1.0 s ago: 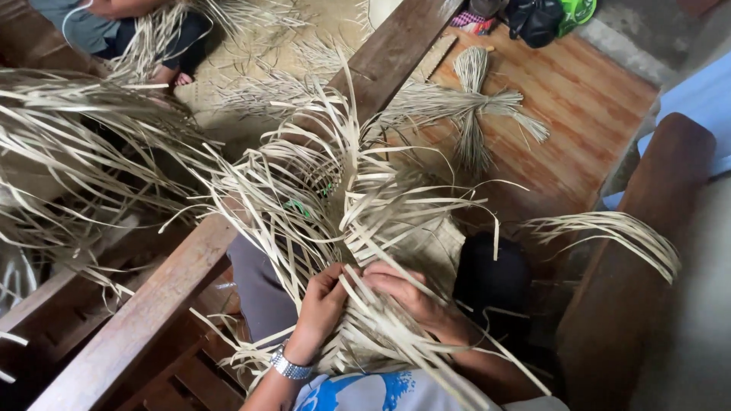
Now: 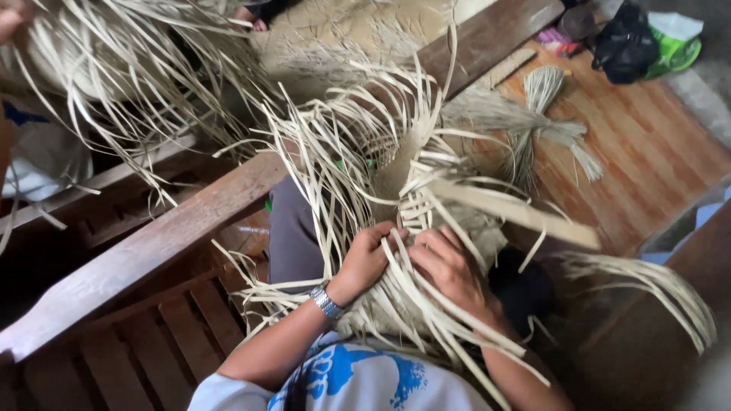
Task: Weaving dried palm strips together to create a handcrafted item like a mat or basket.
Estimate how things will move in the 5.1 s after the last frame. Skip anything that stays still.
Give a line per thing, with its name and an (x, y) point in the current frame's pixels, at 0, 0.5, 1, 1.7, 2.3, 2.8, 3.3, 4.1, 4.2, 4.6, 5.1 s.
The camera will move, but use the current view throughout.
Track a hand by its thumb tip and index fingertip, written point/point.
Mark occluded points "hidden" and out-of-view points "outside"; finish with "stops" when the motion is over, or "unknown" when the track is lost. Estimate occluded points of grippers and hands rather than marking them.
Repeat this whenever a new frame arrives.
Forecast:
partly woven palm basket: (405, 223) (406, 212) (408, 210) (413, 210) (414, 214) (399, 225) (402, 224) (397, 220) (396, 225) (392, 235) (390, 226)
left hand: (405, 232)/(401, 248) (405, 232)/(399, 246) (408, 231)/(400, 245) (415, 244)/(406, 241) (339, 239)/(339, 224) (256, 255)/(281, 262) (89, 283)/(66, 296) (376, 252)/(375, 268) (377, 262)/(377, 277) (373, 273)/(379, 284) (375, 257)/(376, 260)
right hand: (406, 262)/(409, 260) (442, 235)/(471, 213) (539, 314)/(530, 317) (419, 242)/(424, 239) (487, 324)/(440, 342) (508, 316)/(469, 326) (434, 248)/(432, 246) (409, 262)/(394, 245) (407, 267)/(392, 249) (388, 284)/(380, 281) (381, 248)/(375, 245)

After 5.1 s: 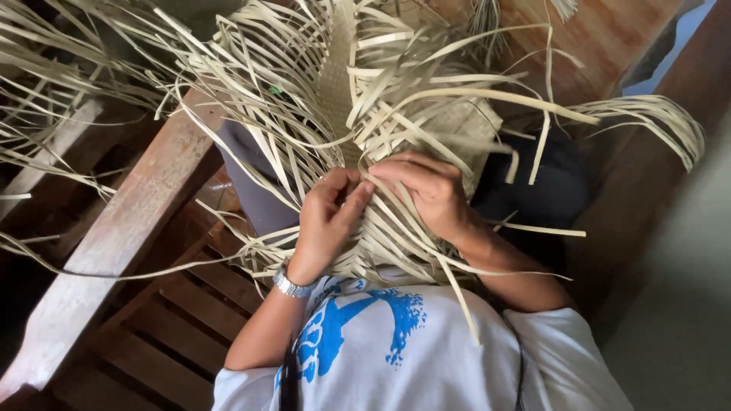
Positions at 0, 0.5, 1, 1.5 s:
partly woven palm basket: (377, 143) (381, 144) (399, 107) (399, 103)
left hand: (370, 184)/(372, 185) (366, 176)/(375, 185) (388, 148)/(393, 146) (393, 128)/(401, 147)
right hand: (376, 173)/(367, 171) (385, 188)/(378, 189) (396, 129)/(385, 119) (402, 162)/(396, 143)

